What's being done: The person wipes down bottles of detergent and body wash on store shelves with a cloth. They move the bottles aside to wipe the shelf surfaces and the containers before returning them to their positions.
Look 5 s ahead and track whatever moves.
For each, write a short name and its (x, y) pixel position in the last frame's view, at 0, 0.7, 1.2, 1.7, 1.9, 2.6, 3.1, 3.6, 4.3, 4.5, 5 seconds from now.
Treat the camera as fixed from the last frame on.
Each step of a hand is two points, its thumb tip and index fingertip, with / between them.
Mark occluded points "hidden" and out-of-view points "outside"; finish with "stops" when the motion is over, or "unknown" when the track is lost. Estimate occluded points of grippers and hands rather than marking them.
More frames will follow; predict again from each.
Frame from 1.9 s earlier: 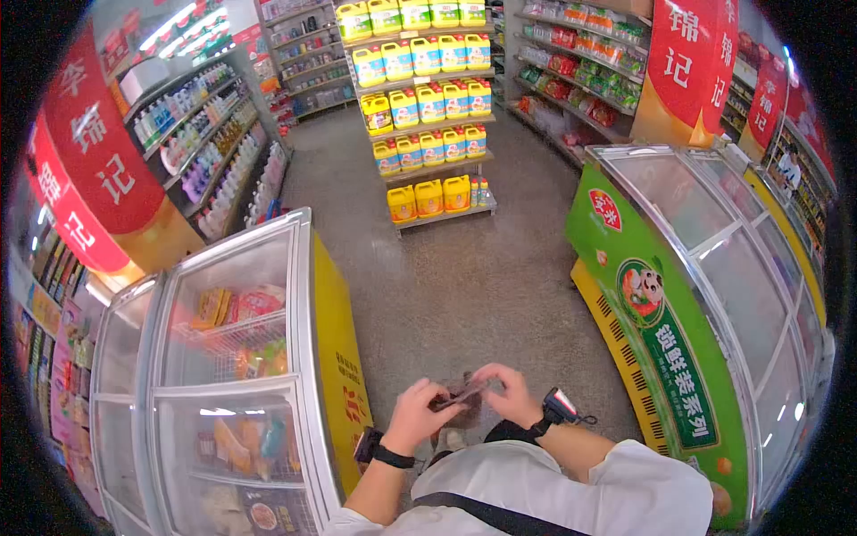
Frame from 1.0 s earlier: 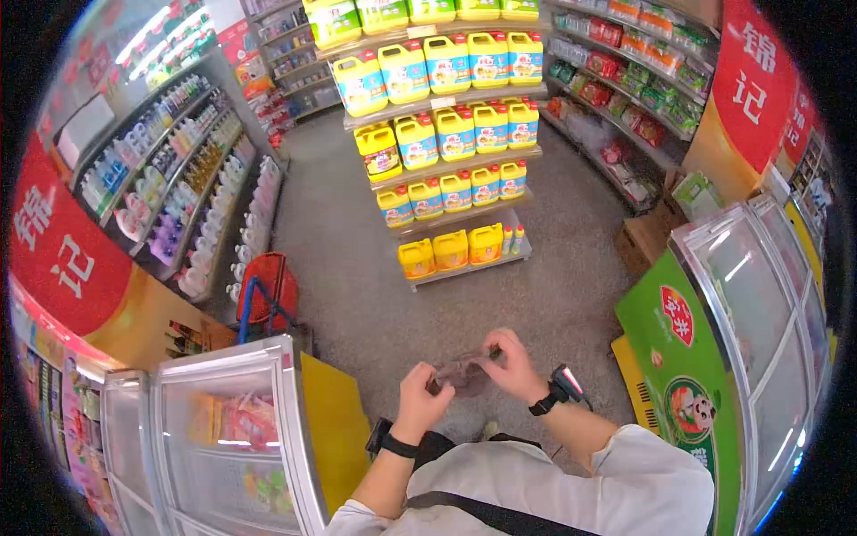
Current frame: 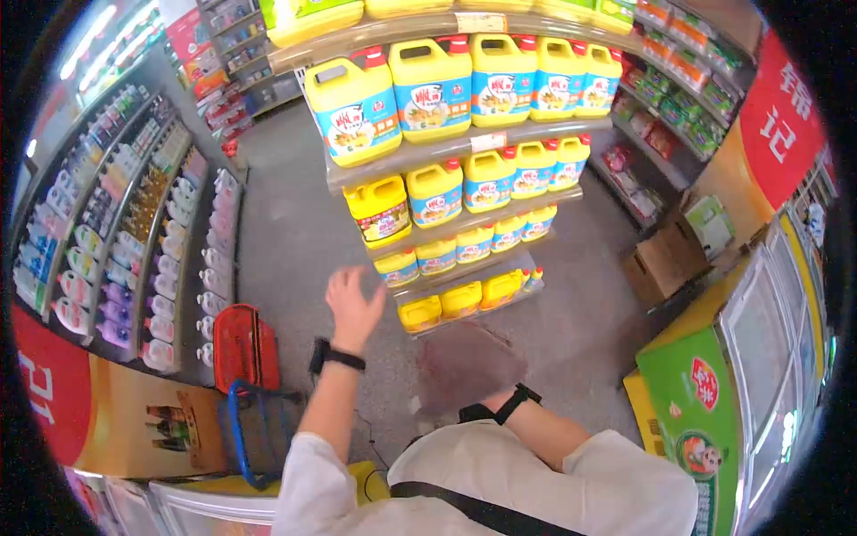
gray-brown cleaning cloth: (466, 364) (540, 285) (471, 262) (410, 282) (397, 324) (391, 211) (384, 229) (486, 249) (552, 316) (552, 317) (536, 306)
yellow detergent jug with red and purple label: (379, 212) (386, 207) (346, 261) (373, 298) (374, 258) (368, 265) (360, 271) (322, 279) (344, 220) (360, 215) (374, 215)
left hand: (380, 288)/(365, 271) (379, 227)/(375, 215) (309, 270)/(308, 261) (340, 300)/(319, 253) (357, 277)/(340, 209) (384, 270)/(352, 245) (377, 280)/(341, 253) (328, 284)/(300, 276) (346, 228)/(329, 215) (358, 225)/(343, 209) (378, 235)/(359, 219)
right hand: (443, 373)/(438, 350) (524, 288)/(520, 278) (449, 260)/(445, 246) (381, 248)/(361, 251) (359, 246)/(338, 253) (381, 208)/(380, 177) (378, 218)/(373, 194) (498, 228)/(498, 220) (568, 297)/(568, 297) (566, 297)/(567, 298) (551, 287)/(552, 289)

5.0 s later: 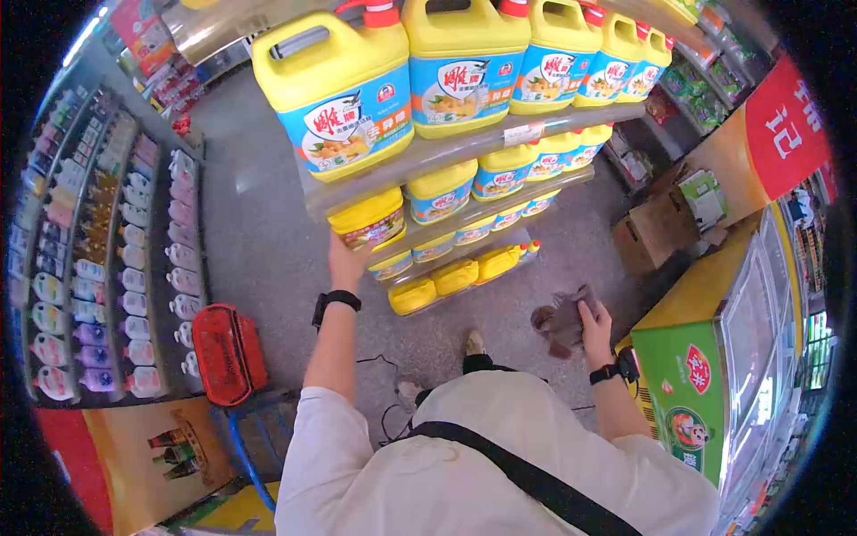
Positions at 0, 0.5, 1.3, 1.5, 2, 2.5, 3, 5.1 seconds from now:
gray-brown cleaning cloth: (562, 323) (555, 332) (564, 376) (592, 382) (631, 417) (572, 483) (581, 494) (695, 215)
left hand: (373, 242)/(346, 221) (375, 277)/(353, 264) outside outside (603, 453)/(592, 427) (555, 487)/(553, 475) (577, 498)/(573, 490) (781, 163)/(779, 154)
right hand: (580, 305)/(579, 304) (572, 314)/(570, 309) (580, 363)/(579, 357) (608, 367)/(602, 360) (649, 408)/(634, 403) (577, 494)/(578, 474) (584, 496)/(591, 473) (690, 208)/(687, 203)

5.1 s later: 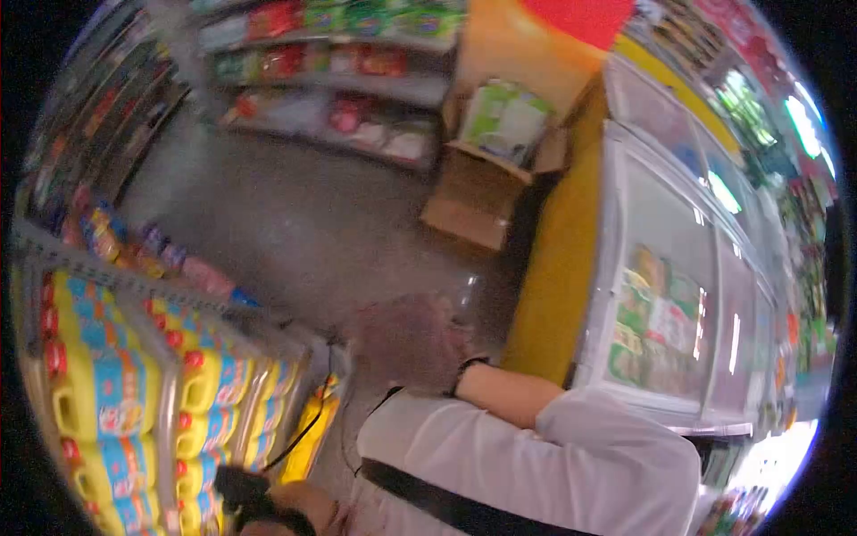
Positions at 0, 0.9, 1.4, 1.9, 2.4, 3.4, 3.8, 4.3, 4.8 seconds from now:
gray-brown cleaning cloth: (408, 343) (369, 162) (226, 158) (190, 180) hidden hidden (29, 250) (58, 251) (31, 336)
right hand: (383, 353)/(378, 338) (355, 172)/(343, 159) (212, 169)/(201, 168) (183, 193)/(165, 195) unknown

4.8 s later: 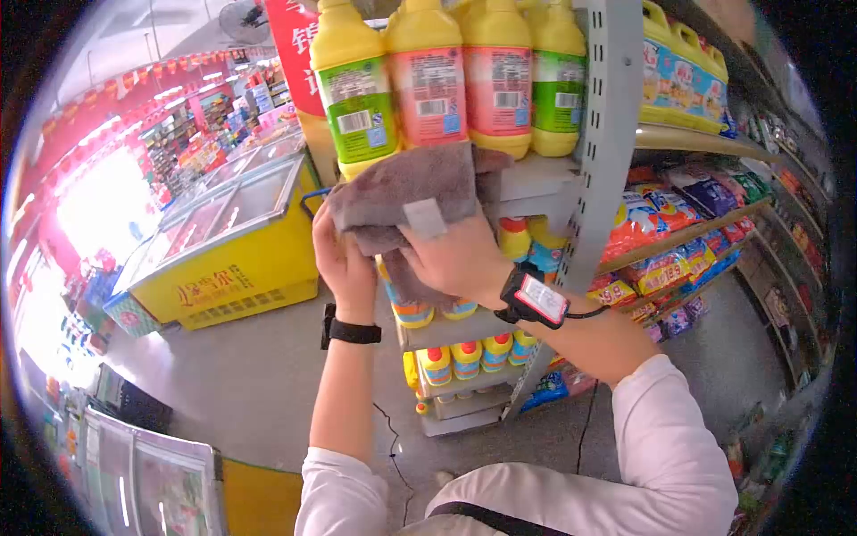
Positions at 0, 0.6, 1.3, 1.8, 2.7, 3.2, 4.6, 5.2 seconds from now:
gray-brown cleaning cloth: (415, 204) (466, 205) (525, 196) (400, 202) (604, 258) (492, 360) (481, 346) (384, 387)
left hand: (351, 223)/(338, 200) (349, 222)/(335, 195) (350, 222)/(334, 196) (344, 225)/(329, 206) (380, 340)/(356, 304) (413, 360)/(407, 338) (407, 351)/(396, 326) (363, 383)/(367, 351)
right hand: (403, 249)/(399, 219) (459, 237)/(456, 204) (524, 207)/(518, 183) (396, 232)/(391, 218) (609, 264)/(610, 246) (472, 373)/(475, 354) (465, 375)/(475, 379) (386, 388)/(389, 373)

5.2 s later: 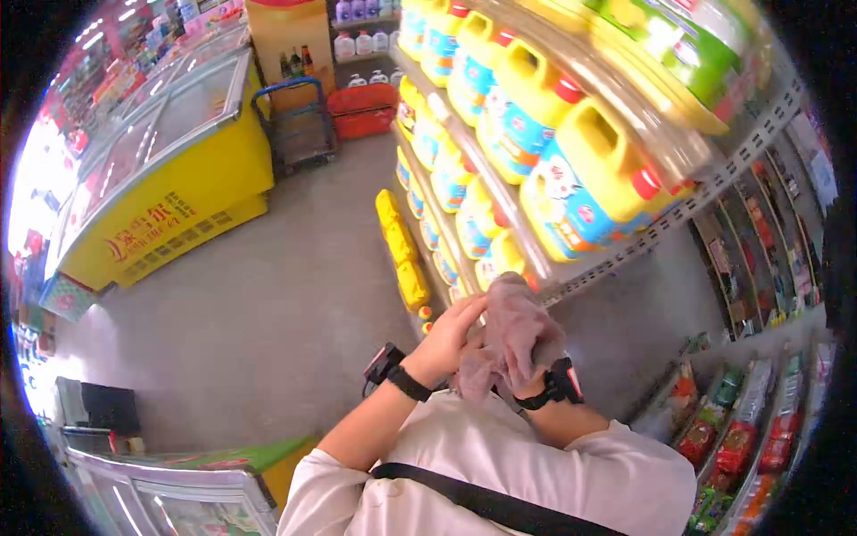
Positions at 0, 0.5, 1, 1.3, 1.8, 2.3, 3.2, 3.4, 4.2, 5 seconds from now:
gray-brown cleaning cloth: (513, 335) (318, 286) (281, 185) (277, 128) (306, 74) (370, 25) outside outside outside outside
left hand: (482, 335)/(490, 295) (299, 331)/(300, 326) (249, 216)/(248, 213) (262, 141)/(263, 126) (298, 82)/(306, 71) (346, 54)/(341, 57) (359, 19)/(358, 20) (347, 17)/(346, 17) (339, 12)/(338, 13) outside
right hand: (508, 334)/(503, 315) (315, 242)/(294, 257) (275, 169)/(270, 162) (262, 131)/(267, 123) (304, 83)/(311, 76) (365, 22)/(372, 23) outside outside outside outside

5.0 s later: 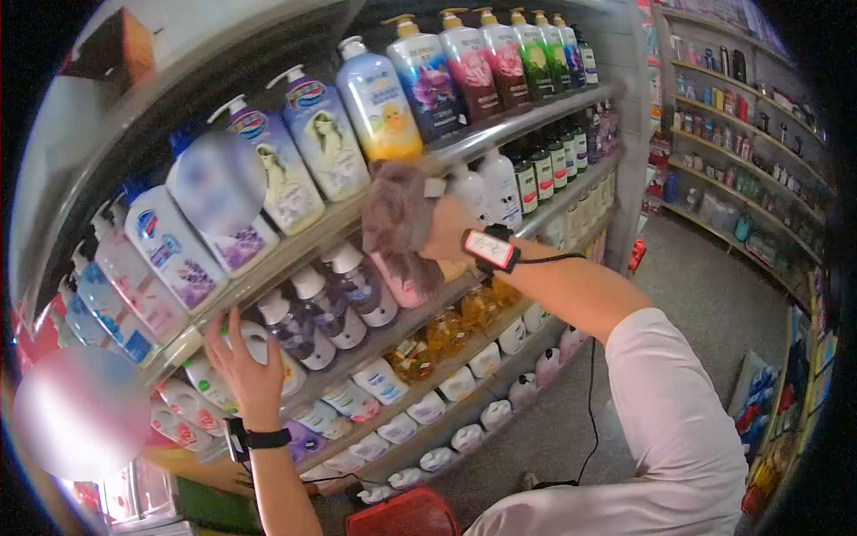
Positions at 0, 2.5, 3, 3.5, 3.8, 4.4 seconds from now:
gray-brown cleaning cloth: (399, 225) (620, 177) (586, 215) (470, 305) (377, 366) (273, 428)
left hand: (262, 344)/(231, 311) (356, 236)/(318, 235) (429, 346)/(401, 338) (426, 388)/(400, 371) (405, 438)/(379, 426) (416, 520)/(396, 520)
right hand: (419, 239)/(418, 231) (620, 174)/(619, 170) (582, 231)/(580, 230) (471, 331)/(456, 320) (384, 388)/(365, 384) (287, 445)/(279, 444)

